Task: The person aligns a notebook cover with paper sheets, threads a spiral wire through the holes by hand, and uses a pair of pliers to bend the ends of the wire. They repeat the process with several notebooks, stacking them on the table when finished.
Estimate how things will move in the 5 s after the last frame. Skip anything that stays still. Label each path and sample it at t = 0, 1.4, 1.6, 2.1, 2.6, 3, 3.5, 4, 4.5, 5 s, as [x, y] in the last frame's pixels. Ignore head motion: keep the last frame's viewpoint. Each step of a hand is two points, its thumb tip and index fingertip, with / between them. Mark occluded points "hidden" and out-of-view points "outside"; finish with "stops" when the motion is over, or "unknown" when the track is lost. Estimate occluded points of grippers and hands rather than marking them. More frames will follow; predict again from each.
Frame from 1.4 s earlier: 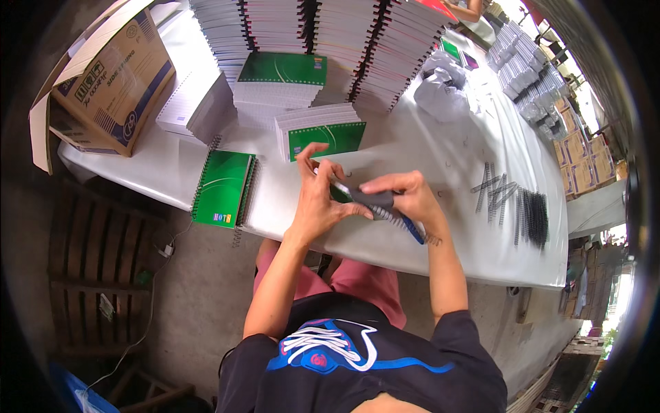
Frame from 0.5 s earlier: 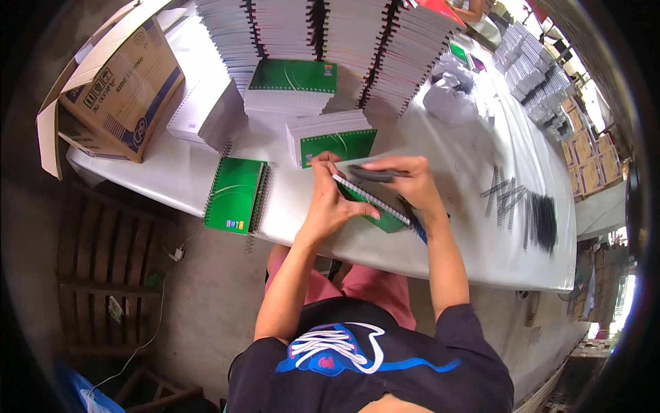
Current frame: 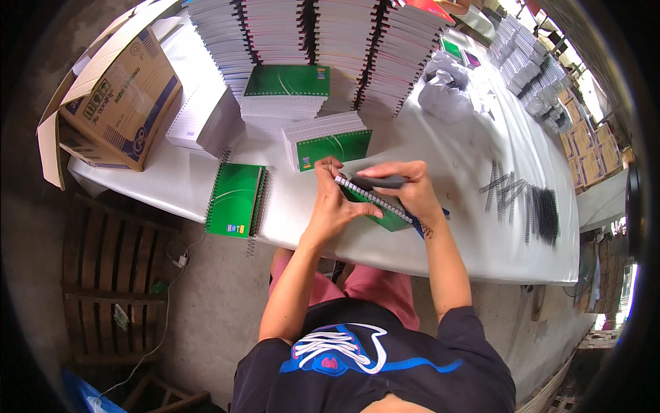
black rubber pad: [379, 181] [365, 176] [361, 184] [411, 155] [416, 159] stops
blue-handled pliers: [421, 223] [421, 223] [421, 223] [421, 223] [447, 193] [472, 204] [382, 238] [413, 218] [440, 219] [440, 219]
green notebook: [376, 208] [369, 209] [370, 211] [370, 212] [375, 192] [355, 175] [352, 180] [340, 190] [278, 212] [253, 142]
black spiral wire: [376, 200] [372, 198] [376, 203] [375, 207] [384, 180] [360, 167] [369, 175] [344, 174] [263, 187] [250, 155]
left hand: [383, 212]/[337, 167] [335, 187]/[335, 182] [336, 188]/[335, 181] [349, 193]/[343, 182] [358, 191]/[351, 175] [341, 189]/[326, 174] [349, 205]/[352, 190] [319, 191]/[265, 174] [232, 240]/[222, 221] [224, 224]/[204, 208]
right hand: [374, 190]/[365, 171] [372, 184]/[360, 171] [370, 186]/[356, 173] [425, 171]/[428, 146] [442, 197]/[451, 177] [455, 199]/[469, 175] [373, 246]/[374, 215] [406, 223]/[411, 195] [302, 196]/[304, 161] [253, 93]/[225, 59]

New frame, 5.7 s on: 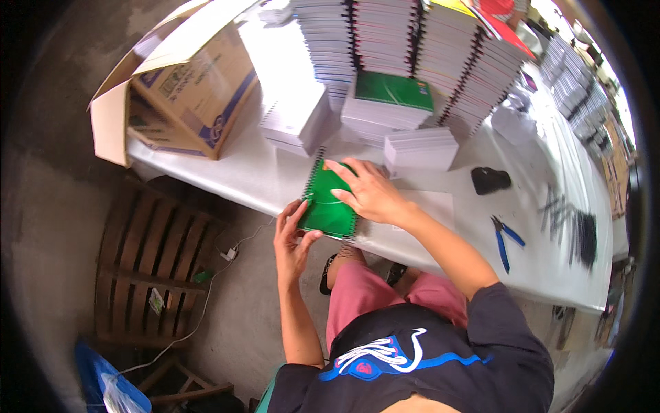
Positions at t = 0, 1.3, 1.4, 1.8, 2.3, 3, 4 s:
green notebook: [423, 210] [419, 192] [432, 171] [406, 164] [413, 166] [416, 168] [419, 169]
left hand: [323, 232]/[304, 202] [426, 158]/[426, 132] [433, 145]/[424, 119] [418, 168]/[421, 135] [419, 175]/[430, 147] [411, 184]/[434, 154] [414, 181]/[436, 147]
right hand: [338, 192]/[334, 158] [447, 213]/[425, 195] [447, 173]/[441, 143] [427, 160]/[434, 150] [439, 177]/[448, 173] [442, 179]/[450, 177] [439, 184]/[449, 179]

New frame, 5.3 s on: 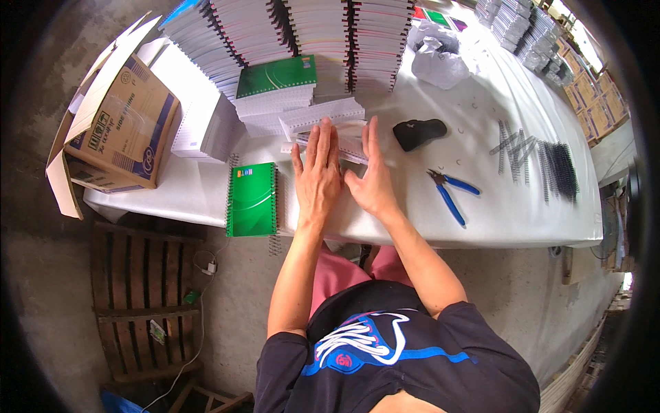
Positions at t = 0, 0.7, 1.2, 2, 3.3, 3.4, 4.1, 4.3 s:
green notebook: [332, 151] [332, 141] [338, 128] [376, 187] [360, 198] [358, 195] stops
left hand: [331, 161]/[331, 128] [345, 146]/[273, 117] [345, 122]/[284, 111] [382, 208]/[315, 174] [392, 197]/[367, 193] [392, 194]/[367, 188] [397, 197]/[371, 182] [398, 195]/[369, 178]
right hand: [348, 171]/[375, 119] [357, 145]/[360, 133] [353, 130]/[355, 118] [394, 196]/[394, 169] [535, 137]/[525, 109] [524, 131]/[513, 106] [410, 194]/[403, 182] [410, 192]/[401, 184]

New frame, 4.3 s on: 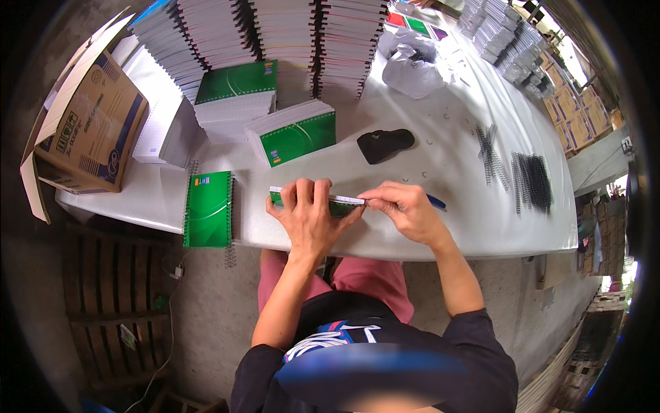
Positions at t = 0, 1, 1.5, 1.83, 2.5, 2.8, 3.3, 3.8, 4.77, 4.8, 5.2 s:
black rubber pad: [385, 145] [393, 136] [401, 198] [361, 191] [343, 178] [349, 160] [399, 145] stops
blue-handled pliers: [435, 202] [435, 202] [435, 202] [435, 202] [435, 202] [435, 202] [413, 201] [363, 220] [354, 252] [354, 252] [420, 203]
green notebook: [319, 203] [337, 200] [335, 207] [330, 197] [348, 210] [349, 206] [357, 192] [335, 184] [330, 170] [328, 171] [297, 198]
black spiral wire: [382, 203] [397, 221] [387, 219] [379, 212] [358, 205] [356, 198] [366, 184] [344, 177] [346, 166] [344, 166] [287, 175]
left hand: [359, 207]/[329, 189] [365, 213]/[330, 194] [361, 218]/[330, 196] [356, 208]/[321, 181] [356, 209]/[310, 179] [350, 202]/[305, 175] [338, 189]/[324, 182] [339, 198]/[322, 186] [337, 203]/[322, 200] [337, 204]/[321, 202] [255, 215]/[211, 205]
right hand: [370, 206]/[362, 198] [403, 152]/[392, 135] [393, 202]/[382, 193] [380, 195]/[359, 190] [356, 180]/[338, 169] [375, 164]/[357, 150] [410, 211]/[417, 188] [357, 240]/[356, 207] [363, 241]/[341, 231] [366, 239]/[340, 236] [394, 201]/[404, 170]

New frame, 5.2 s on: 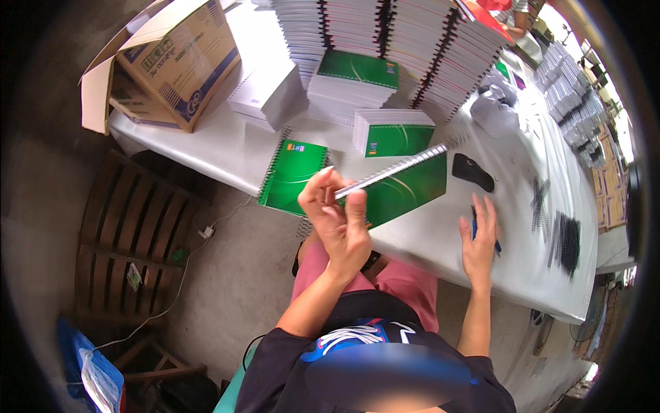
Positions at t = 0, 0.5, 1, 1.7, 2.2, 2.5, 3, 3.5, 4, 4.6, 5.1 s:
green notebook: [402, 188] [294, 173] [290, 176] stops
green notebook: [399, 140] [399, 140] [399, 140] [397, 141] [397, 144] [397, 142] [391, 183] [385, 184] [389, 197] stops
black spiral wire: [402, 165] [272, 161] stops
black spiral wire: hidden hidden hidden hidden hidden hidden hidden [536, 190] [539, 184] [450, 208] [449, 209]
left hand: [363, 191]/[323, 169] [275, 190]/[260, 181] [232, 200]/[262, 178] [390, 139]/[399, 119] [387, 138]/[397, 121] [388, 140]/[398, 120] [400, 199]/[409, 171] [419, 195]/[396, 181] [423, 211]/[405, 191] stops
right hand: [461, 219]/[475, 194] [303, 159]/[303, 131] [308, 135]/[303, 136] [415, 139]/[422, 132] [413, 161]/[425, 144] [407, 165]/[423, 150] [413, 199]/[419, 175] [536, 199]/[540, 191] [538, 180]/[534, 163] [440, 211]/[436, 198] [442, 215]/[436, 202]

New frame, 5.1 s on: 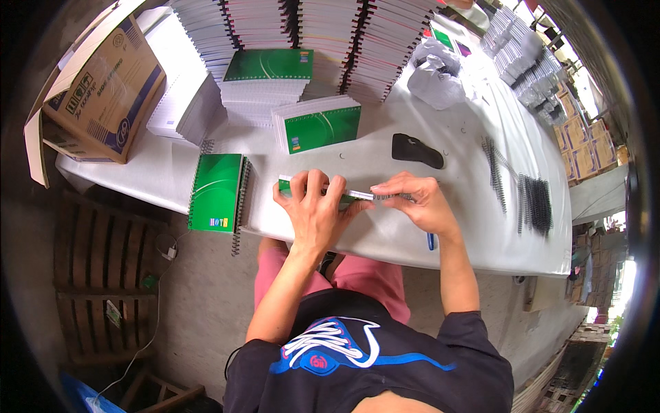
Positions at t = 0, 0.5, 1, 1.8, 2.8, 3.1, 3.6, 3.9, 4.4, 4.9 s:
black rubber pad: [417, 151] [417, 151] [410, 148] [405, 210] [338, 191] [425, 141] [436, 146] stops
blue-handled pliers: [431, 237] [431, 237] [431, 237] [431, 237] [431, 237] [431, 237] [433, 218] [444, 224] [378, 240] [411, 214]
green notebook: [326, 193] [331, 191] [342, 201] [336, 196] [353, 204] [351, 199] [351, 190] [348, 175] [339, 176] [336, 181]
black spiral wire: [392, 197] [396, 200] [402, 219] [396, 220] [378, 207] [364, 191] [364, 178] [359, 167] [359, 170] [344, 162]
left hand: [367, 206]/[340, 189] [365, 204]/[340, 183] [363, 211]/[335, 196] [362, 213]/[330, 188] [359, 207]/[309, 165] [334, 183]/[310, 172] [330, 182]/[282, 147] [336, 185]/[277, 155] [343, 197]/[309, 193] [297, 182]/[246, 161]
right hand: [385, 205]/[376, 193] [388, 201]/[381, 181] [428, 161]/[418, 146] [389, 200]/[374, 191] [358, 191]/[335, 178] [438, 165]/[442, 141] [429, 224]/[440, 201] [421, 224]/[427, 190] [365, 242]/[359, 211] [407, 219]/[412, 197]

